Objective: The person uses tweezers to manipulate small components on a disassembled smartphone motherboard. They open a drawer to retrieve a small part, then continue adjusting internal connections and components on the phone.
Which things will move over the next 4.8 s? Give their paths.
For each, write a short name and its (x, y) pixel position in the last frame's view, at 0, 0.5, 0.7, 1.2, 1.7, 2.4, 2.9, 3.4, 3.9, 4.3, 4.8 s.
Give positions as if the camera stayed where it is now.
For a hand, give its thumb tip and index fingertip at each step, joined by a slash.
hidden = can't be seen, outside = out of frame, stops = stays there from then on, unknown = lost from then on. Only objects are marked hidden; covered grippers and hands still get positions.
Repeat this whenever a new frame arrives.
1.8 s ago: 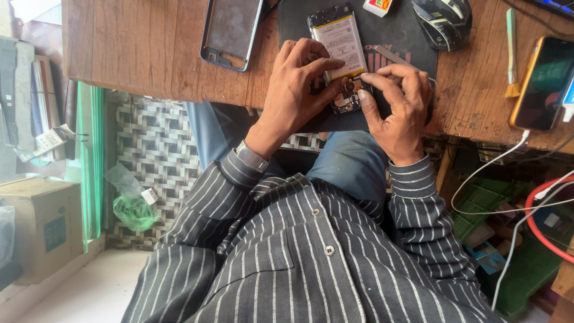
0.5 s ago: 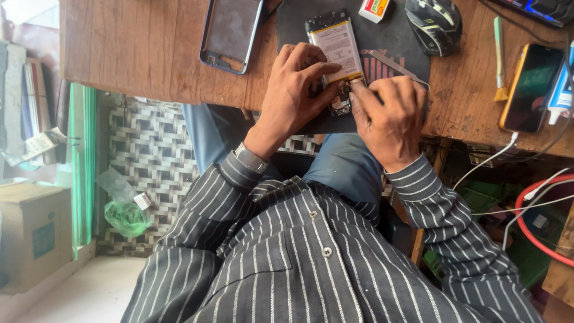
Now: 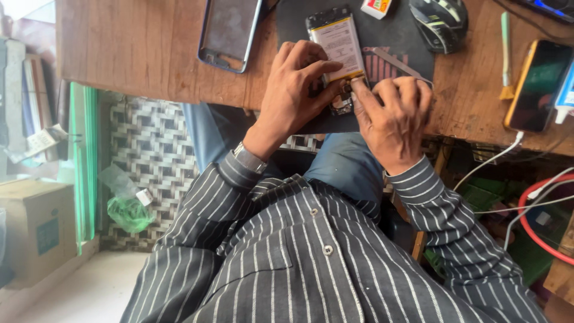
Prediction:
left hand: (340, 84)/(340, 63) (334, 77)/(342, 62) (334, 78)/(341, 62) (336, 78)/(342, 61) (333, 79)/(339, 63) (331, 78)/(338, 62) (322, 69)/(325, 27) (328, 65)/(328, 21) (326, 59)/(331, 33) (322, 61)/(328, 33) (324, 57)/(329, 31)
right hand: (355, 97)/(357, 83) (359, 96)/(354, 81) (359, 97)/(351, 83) (357, 95)/(352, 84) (356, 101)/(344, 88) (353, 100)/(342, 87) (343, 110)/(378, 78) (347, 112)/(373, 84) (319, 97)/(336, 52) (318, 93)/(332, 49) (320, 89)/(334, 46)

